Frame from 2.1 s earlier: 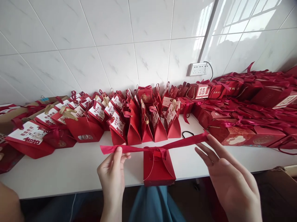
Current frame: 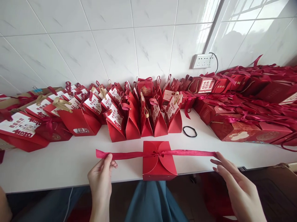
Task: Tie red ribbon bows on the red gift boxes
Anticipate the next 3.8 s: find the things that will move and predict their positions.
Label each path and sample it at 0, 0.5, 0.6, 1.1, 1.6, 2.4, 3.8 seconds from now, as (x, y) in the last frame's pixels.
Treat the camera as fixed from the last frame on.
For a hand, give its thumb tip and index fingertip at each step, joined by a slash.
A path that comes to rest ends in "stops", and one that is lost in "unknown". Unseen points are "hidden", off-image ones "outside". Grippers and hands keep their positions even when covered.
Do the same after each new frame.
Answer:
left hand: (114, 154)/(112, 161) (133, 148)/(134, 152) (141, 147)/(139, 158) (142, 150)/(133, 162) (137, 150)/(132, 163) (139, 155)/(131, 168) (141, 153)/(133, 166)
right hand: (217, 162)/(213, 155) (191, 147)/(181, 148) (183, 144)/(173, 145) (169, 146)/(176, 161) (174, 150)/(178, 165) (175, 155)/(182, 167) (164, 157)/(174, 166)

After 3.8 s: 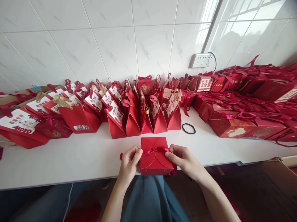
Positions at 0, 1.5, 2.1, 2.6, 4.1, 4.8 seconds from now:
right hand: (164, 150)/(173, 160) (170, 148)/(179, 163) (170, 149)/(180, 163) (174, 142)/(178, 159) (171, 162)/(173, 161) (173, 150)/(182, 161)

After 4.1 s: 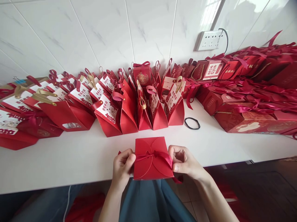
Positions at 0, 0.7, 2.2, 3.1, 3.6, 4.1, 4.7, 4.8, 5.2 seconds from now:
square red gift box with petal flaps: (152, 158) (152, 157) (148, 164) stops
red satin ribbon: (153, 155) (153, 154) (139, 164) (142, 151) (144, 150) (144, 150) (148, 151) (148, 150) (149, 153)
left hand: (135, 151)/(126, 166) (133, 153)/(126, 167) (132, 171)/(129, 169) (141, 138)/(141, 141) (141, 143)/(141, 145) (142, 155)/(144, 149) (143, 147)/(144, 152) stops
right hand: (172, 169)/(174, 164) (175, 153)/(185, 164) (150, 150)/(138, 149) (147, 153)/(144, 161) (146, 151)/(157, 150) (148, 149)/(157, 153) (151, 148)/(154, 153) (152, 148)/(154, 153) (160, 152)/(155, 154)

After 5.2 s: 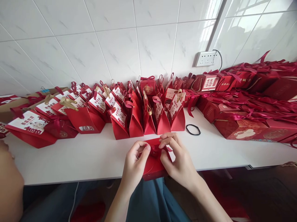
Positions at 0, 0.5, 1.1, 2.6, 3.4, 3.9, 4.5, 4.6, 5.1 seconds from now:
red satin ribbon: (155, 151) (154, 151) (155, 151) (161, 153) (161, 151) (161, 151) (156, 151) stops
left hand: (149, 144)/(150, 149) (150, 145)/(150, 148) (145, 151)/(146, 154) (153, 153)/(156, 152) (154, 153)/(156, 151) (154, 154)/(156, 150) (142, 146)/(136, 161) (141, 148)/(137, 162) (141, 153)/(137, 165)
right hand: (164, 150)/(160, 150) (159, 154)/(155, 154) (169, 152)/(160, 151) (165, 147)/(176, 165) (162, 144)/(171, 162) (164, 151)/(170, 160) (166, 149)/(171, 160) (167, 149)/(172, 159) (168, 149)/(174, 158)

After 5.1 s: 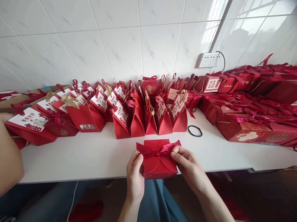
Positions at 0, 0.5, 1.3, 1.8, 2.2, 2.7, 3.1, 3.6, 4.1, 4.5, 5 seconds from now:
left hand: (143, 153)/(139, 165) (143, 154)/(143, 164) (143, 153)/(146, 160) (141, 148)/(141, 161) (144, 150)/(139, 165) (142, 149)/(136, 167) (143, 151)/(135, 168) (142, 153)/(140, 169) (141, 156)/(146, 169) (140, 155)/(141, 167) (154, 157)/(160, 157)
right hand: (171, 150)/(176, 159) (174, 151)/(179, 161) (174, 149)/(179, 160) (173, 147)/(181, 161) (171, 148)/(177, 161) (178, 146)/(178, 158) (171, 143)/(183, 159) (173, 146)/(181, 162) (174, 146)/(181, 162) (185, 142)/(186, 159) (148, 145)/(144, 148)

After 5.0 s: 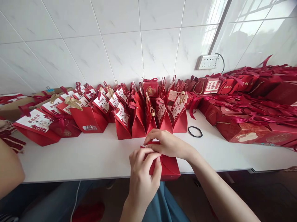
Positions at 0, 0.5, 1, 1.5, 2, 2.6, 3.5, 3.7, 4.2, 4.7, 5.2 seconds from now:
right hand: (149, 145)/(145, 148) (147, 149)/(144, 155) (146, 150)/(145, 155) (147, 141)/(148, 146) (159, 130)/(158, 135) (169, 133)/(171, 132) (169, 159)/(172, 164) (174, 160)/(174, 164) (169, 161)/(176, 168) (170, 158)/(172, 168) (167, 159)/(173, 167)

